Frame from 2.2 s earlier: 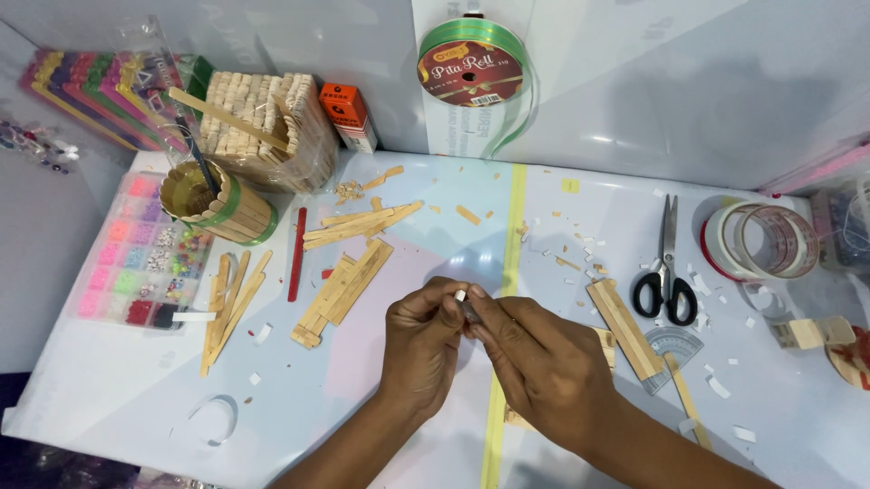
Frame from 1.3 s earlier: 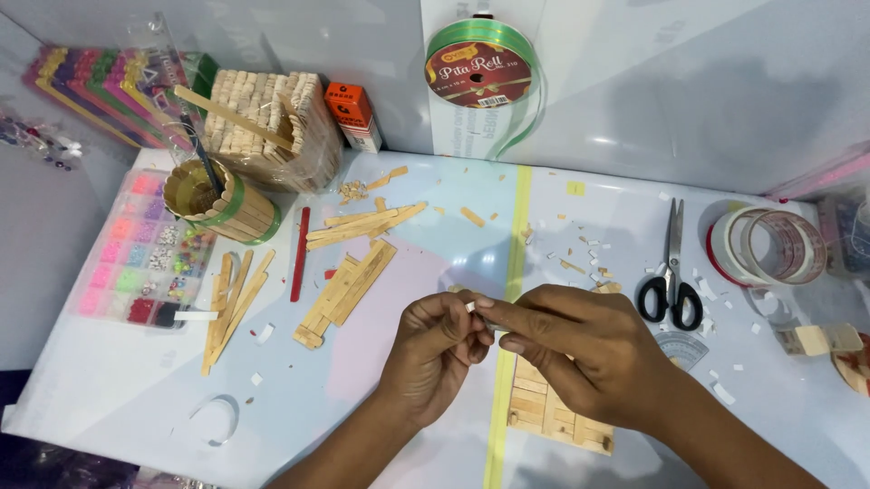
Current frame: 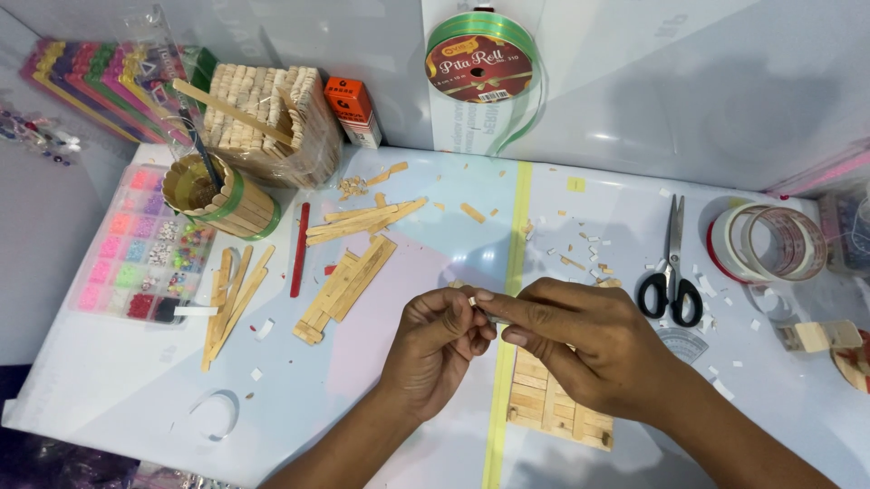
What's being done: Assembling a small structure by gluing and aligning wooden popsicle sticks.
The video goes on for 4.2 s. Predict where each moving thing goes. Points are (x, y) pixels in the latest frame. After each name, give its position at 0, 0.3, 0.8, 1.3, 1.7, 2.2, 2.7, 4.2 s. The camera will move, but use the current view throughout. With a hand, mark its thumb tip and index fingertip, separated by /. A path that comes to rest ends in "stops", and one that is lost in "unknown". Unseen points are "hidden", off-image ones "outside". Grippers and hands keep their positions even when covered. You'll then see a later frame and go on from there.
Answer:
tiny wooden stick piece: (472, 302) (471, 301) (472, 300) (472, 299) (472, 299) (476, 294) (478, 294) (456, 284)
clear and yellow utility knife: (498, 319) (496, 317) (497, 317) (496, 316) (497, 315) (505, 310) (522, 312) (634, 290)
left hand: (469, 302)/(477, 310) (470, 302)/(473, 313) (468, 303)/(473, 313) (467, 300)/(476, 312) (468, 298)/(476, 315) (474, 301)/(485, 286) (475, 297)/(487, 286) (452, 294)/(462, 276)
right hand: (510, 328)/(482, 296) (512, 328)/(481, 294) (509, 326)/(481, 294) (511, 324)/(480, 292) (512, 324)/(481, 291) (517, 319)/(488, 285) (524, 324)/(496, 284) (644, 311)/(624, 265)

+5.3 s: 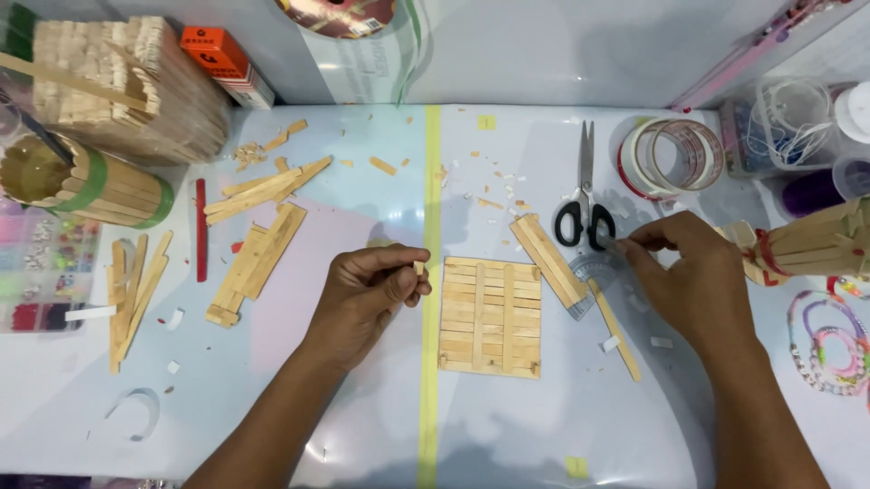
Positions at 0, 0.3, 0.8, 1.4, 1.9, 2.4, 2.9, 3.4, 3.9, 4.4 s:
tiny wooden stick piece: (419, 268) (434, 284) (454, 316) (463, 308) (596, 244) (539, 308) (513, 309) (507, 310) (505, 329) (502, 339)
clear and yellow utility knife: (625, 255) (637, 260) (656, 268) stops
square popsicle stick panel: (491, 316) (491, 316) (491, 316) (491, 316) (491, 316) (491, 316) (491, 316) (463, 312) (462, 322) (463, 329)
narrow popsicle stick panel: (369, 281) (369, 281) (369, 281) (369, 281) (369, 281) (375, 272) (370, 271) (394, 299) (392, 306) (399, 314)
left hand: (415, 276)/(425, 255) (430, 293)/(441, 273) (448, 321)/(465, 272) (457, 314)/(462, 257) (397, 277)/(390, 251) (376, 294)/(367, 253) (377, 289)/(376, 273) (407, 310)/(402, 263) (400, 316)/(400, 313) (404, 333)/(402, 288)
right hand: (623, 247)/(634, 242) (568, 287)/(571, 277) (455, 333)/(450, 297) (467, 317)/(461, 295) (584, 260)/(595, 246) (545, 324)/(548, 316) (519, 323)/(519, 310) (511, 324)/(515, 311) (508, 346)/(514, 334) (506, 351)/(510, 335)

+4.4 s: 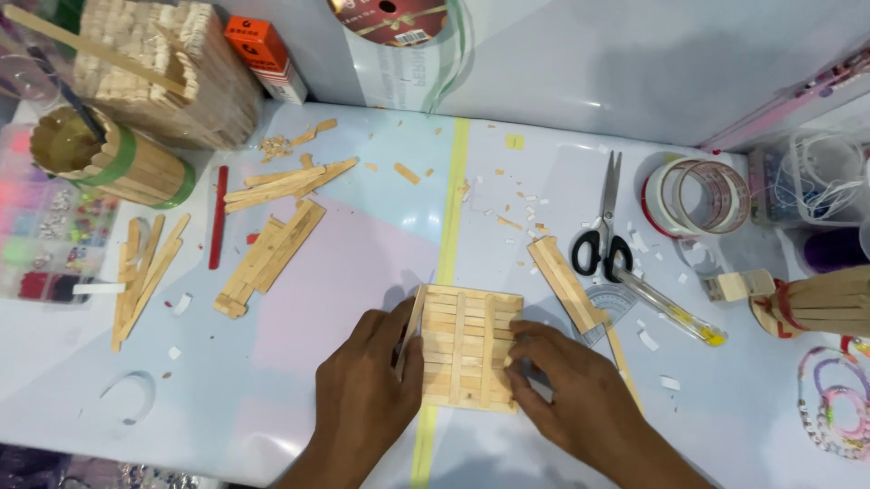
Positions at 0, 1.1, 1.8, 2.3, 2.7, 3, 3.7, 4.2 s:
tiny wooden stick piece: (507, 361) (481, 393) (462, 408) (461, 411) (473, 394) (504, 340) (507, 311) (523, 329)
square popsicle stick panel: (470, 348) (464, 301) (449, 295) (445, 296) (450, 292) (458, 298) (483, 317) (489, 313)
narrow popsicle stick panel: (411, 327) (461, 231) (470, 233) (471, 230) (463, 226) (414, 252) (389, 330) (414, 316)
left hand: (409, 344)/(411, 298) (435, 263)/(436, 238) (443, 249)/(452, 232) (444, 243)/(454, 229) (433, 241)/(437, 240) (397, 276)/(404, 262) (395, 346)/(393, 342) (416, 329)/(419, 329)
right hand: (510, 374)/(516, 359) (481, 399)/(490, 394) (460, 411)/(473, 408) (460, 416)/(470, 409) (476, 403)/(479, 394) (510, 351)/(513, 341) (508, 321)/(510, 312) (528, 342)/(528, 326)

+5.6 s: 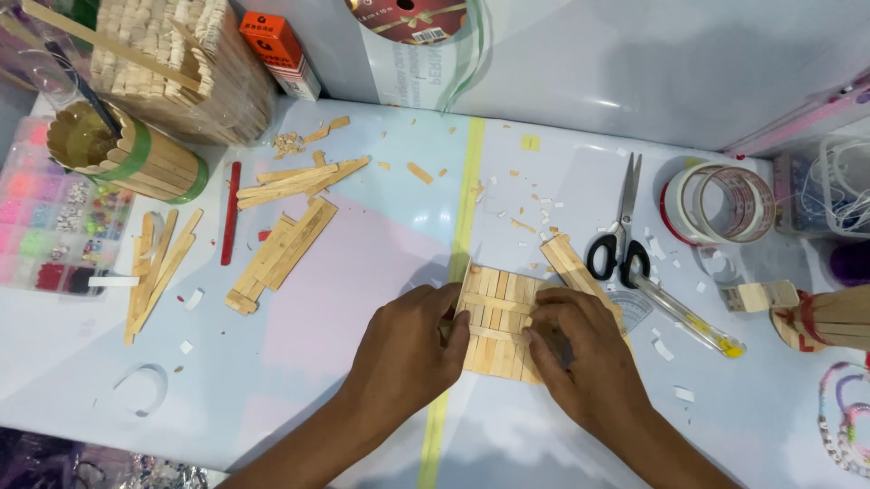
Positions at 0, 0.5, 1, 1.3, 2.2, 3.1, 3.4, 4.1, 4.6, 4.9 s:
tiny wooden stick piece: (527, 322) (525, 321) (525, 321) (524, 321) (501, 328) (495, 323) (509, 313) stops
narrow popsicle stick panel: (459, 302) (458, 305) (463, 302) (462, 302) (461, 311) (454, 321) (458, 315) (456, 310) stops
left hand: (457, 319)/(453, 326) (463, 320)/(455, 332) (470, 315)/(466, 321) (473, 316)/(450, 323) (484, 321)/(480, 253) (455, 387)/(483, 249) (454, 388)/(479, 239) (453, 387)/(475, 231) stops
right hand: (533, 339)/(534, 323) (530, 337)/(534, 322) (530, 336)/(532, 324) (530, 338)/(531, 321) (506, 337)/(498, 323) (502, 334)/(492, 320) (511, 322)/(504, 311) stops

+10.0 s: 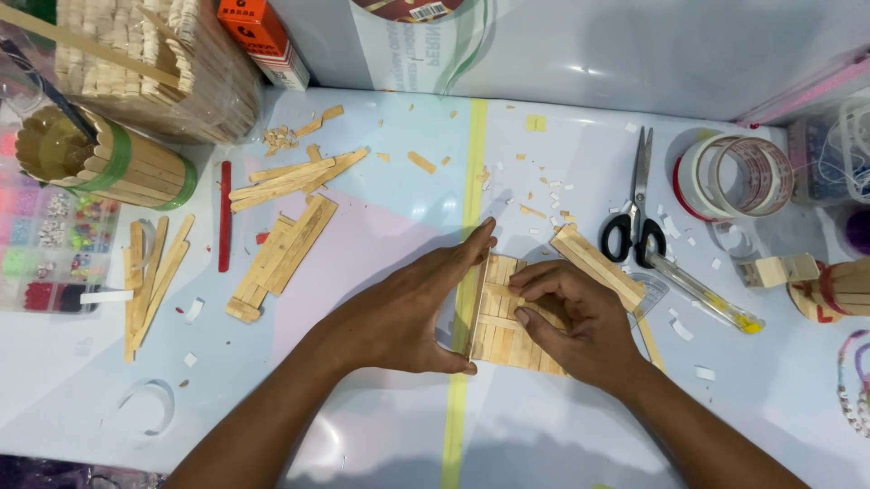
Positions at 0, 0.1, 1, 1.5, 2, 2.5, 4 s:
tiny wooden stick piece: (521, 302) (520, 301) (520, 298) (520, 299) (512, 319) (498, 339) hidden
left hand: (468, 381)/(487, 221) (469, 382)/(487, 220) (470, 383)/(489, 220) (472, 383)/(491, 223) (473, 384)/(489, 225) (468, 382)/(499, 244) (481, 353)/(496, 339)
right hand: (520, 314)/(523, 303) (521, 314)/(525, 303) (521, 312)/(523, 299) (520, 313)/(521, 300) (513, 334)/(518, 321) (502, 351)/(499, 335) (490, 350)/(484, 343)

